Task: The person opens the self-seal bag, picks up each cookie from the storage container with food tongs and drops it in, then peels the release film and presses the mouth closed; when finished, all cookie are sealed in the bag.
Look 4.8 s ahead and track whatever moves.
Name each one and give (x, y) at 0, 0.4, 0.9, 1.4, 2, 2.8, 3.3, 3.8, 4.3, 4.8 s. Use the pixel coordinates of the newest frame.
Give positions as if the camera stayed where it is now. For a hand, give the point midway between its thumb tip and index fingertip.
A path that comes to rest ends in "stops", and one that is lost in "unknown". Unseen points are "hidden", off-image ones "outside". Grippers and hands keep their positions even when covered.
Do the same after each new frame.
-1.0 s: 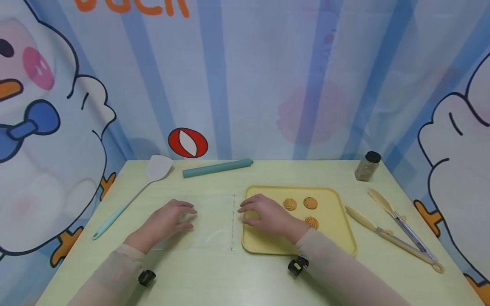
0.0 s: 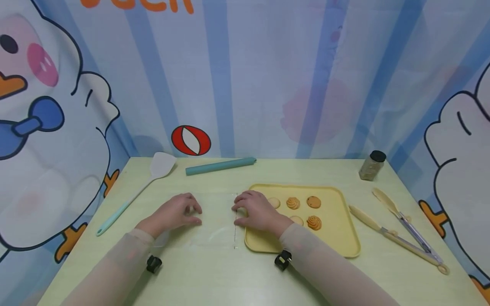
clear self-seal bag: (202, 220) (202, 220) (202, 218) (203, 217) (203, 215) (201, 212) stops
left hand: (205, 213) (206, 212) (205, 212) (205, 213) (204, 211) (199, 205) (197, 198) (197, 201) stops
right hand: (234, 211) (233, 211) (233, 212) (231, 212) (232, 213) (232, 213) (233, 213) (235, 211) (257, 207) (294, 203)

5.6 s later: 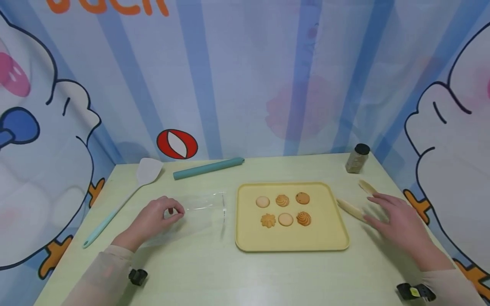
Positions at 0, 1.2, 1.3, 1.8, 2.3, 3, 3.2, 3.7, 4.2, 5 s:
yellow food tongs: (376, 212) (384, 218) (384, 216) (370, 211) (327, 213) (304, 218) (305, 218) (300, 216) (281, 211) (242, 211)
flower-shaped cookie: (268, 220) (268, 220) (268, 220) (268, 220) (268, 220) (268, 220) (268, 219) (265, 216) (248, 211) (210, 216)
right hand: (355, 204) (376, 214) (376, 212) (359, 207) (321, 210) (300, 213) (300, 213) (297, 212) (281, 207) (243, 207)

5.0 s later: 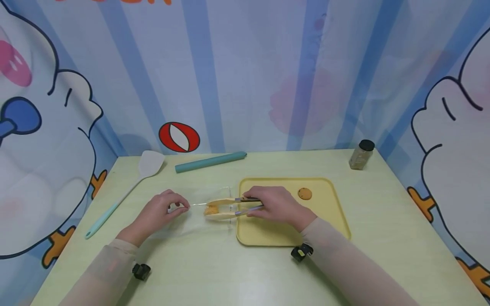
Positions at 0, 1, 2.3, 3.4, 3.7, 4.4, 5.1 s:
yellow food tongs: (245, 207) (227, 208) (278, 206) (325, 213) (325, 213) (315, 211) (277, 210)
flower-shaped cookie: (212, 210) (194, 214) (192, 218) stops
pale round cookie: (287, 215) (287, 215) (287, 215) (287, 215) (287, 214) (278, 211) (241, 212)
right hand: (245, 202) (227, 203) (278, 203) (320, 208) (319, 208) (312, 207) (277, 207)

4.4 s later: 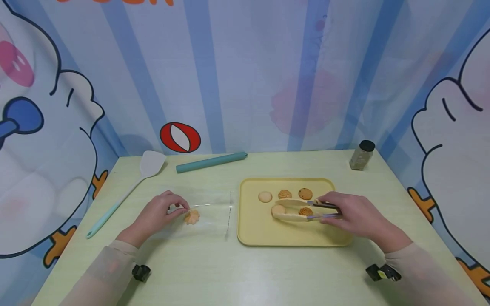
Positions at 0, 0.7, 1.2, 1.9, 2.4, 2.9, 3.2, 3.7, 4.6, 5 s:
yellow food tongs: (315, 211) (278, 210) (250, 207) (239, 205) (227, 205) (227, 205) (232, 205) (249, 209) (311, 206) (336, 212)
pale round cookie: (279, 211) (242, 212) (216, 211) (206, 209) (196, 207) stops
right hand: (312, 207) (278, 207) (252, 203) (239, 201) (230, 200) (230, 201) (234, 201) (251, 205) (308, 203) (331, 209)

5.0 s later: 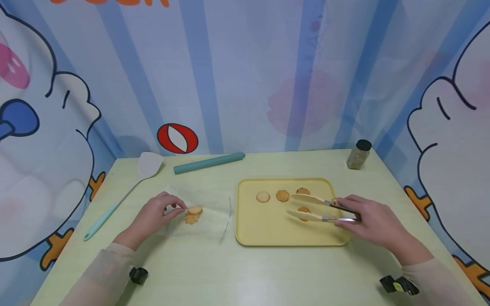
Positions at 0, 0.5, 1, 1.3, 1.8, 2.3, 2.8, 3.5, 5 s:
yellow food tongs: (333, 212) (343, 219) (343, 220) (340, 218) (318, 216) (291, 214) (262, 211) (235, 209) (225, 206)
golden swirl cookie: (303, 213) (303, 213) (304, 212) (300, 211) (279, 210) (253, 212) (226, 212) (202, 213) (195, 209)
right hand: (328, 209) (336, 215) (337, 216) (335, 214) (314, 212) (291, 210) (262, 207) (237, 206) (228, 202)

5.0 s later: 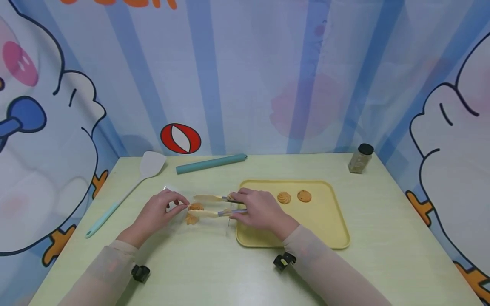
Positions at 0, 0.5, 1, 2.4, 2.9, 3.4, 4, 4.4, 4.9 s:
yellow food tongs: (227, 207) (246, 208) (275, 201) (296, 200) (295, 200) (291, 201) (267, 209) (248, 211) (230, 210)
pale round cookie: (264, 198) (264, 198) (264, 198) (264, 198) (264, 198) (258, 198) (233, 211) (215, 214) (200, 213)
right hand: (230, 202) (248, 205) (274, 200) (292, 196) (291, 197) (288, 197) (268, 207) (249, 208) (233, 207)

